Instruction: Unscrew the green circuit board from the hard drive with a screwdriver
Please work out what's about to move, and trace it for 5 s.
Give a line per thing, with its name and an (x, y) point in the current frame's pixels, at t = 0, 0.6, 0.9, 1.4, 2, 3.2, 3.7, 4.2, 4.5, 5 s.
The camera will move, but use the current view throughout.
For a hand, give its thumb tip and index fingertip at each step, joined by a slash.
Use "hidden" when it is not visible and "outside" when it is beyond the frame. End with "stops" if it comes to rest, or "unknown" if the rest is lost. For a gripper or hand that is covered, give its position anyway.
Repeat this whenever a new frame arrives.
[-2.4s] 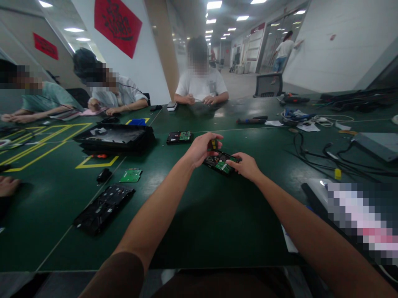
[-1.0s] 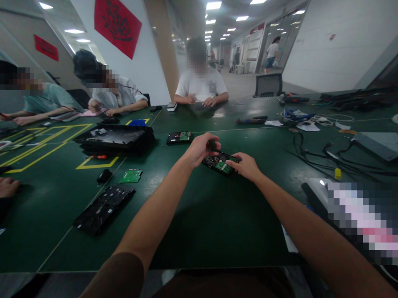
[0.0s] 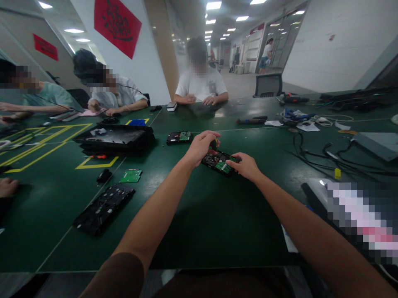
left hand: (216, 135)/(220, 137) (221, 137)/(220, 141) (220, 136)/(221, 134) (222, 138)/(222, 133) (223, 140)/(222, 135) (223, 136)/(224, 135) (215, 134)/(221, 129) (219, 141)/(220, 130) (220, 143)/(218, 133) (217, 143)/(222, 130)

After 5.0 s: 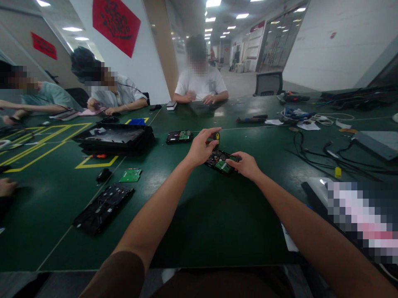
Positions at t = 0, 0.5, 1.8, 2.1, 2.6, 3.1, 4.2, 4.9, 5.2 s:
left hand: (217, 142)/(222, 129) (218, 143)/(221, 133) (226, 148)/(228, 135) (224, 143)/(223, 136) (221, 143)/(229, 133) (223, 143)/(222, 134) (219, 141)/(222, 132) (221, 142)/(219, 131) (217, 140)/(222, 132)

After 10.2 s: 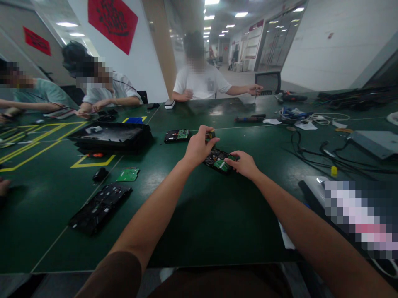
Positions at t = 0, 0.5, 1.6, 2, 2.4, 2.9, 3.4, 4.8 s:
left hand: (217, 139)/(213, 130) (215, 139)/(220, 131) (214, 139)/(221, 131) (220, 143)/(218, 133) (215, 139)/(220, 131) (222, 142)/(217, 132) (214, 139)/(222, 131) (218, 144)/(221, 135)

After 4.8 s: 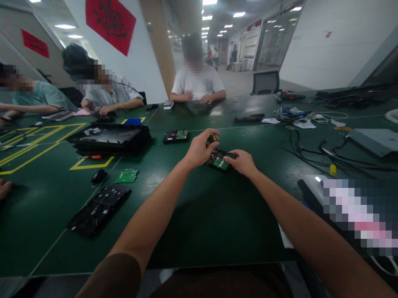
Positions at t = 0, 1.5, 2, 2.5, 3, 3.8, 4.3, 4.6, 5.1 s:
left hand: (217, 143)/(219, 135) (212, 138)/(218, 129) (220, 142)/(214, 132) (212, 138)/(217, 129) (215, 141)/(216, 130) (218, 140)/(213, 132) stops

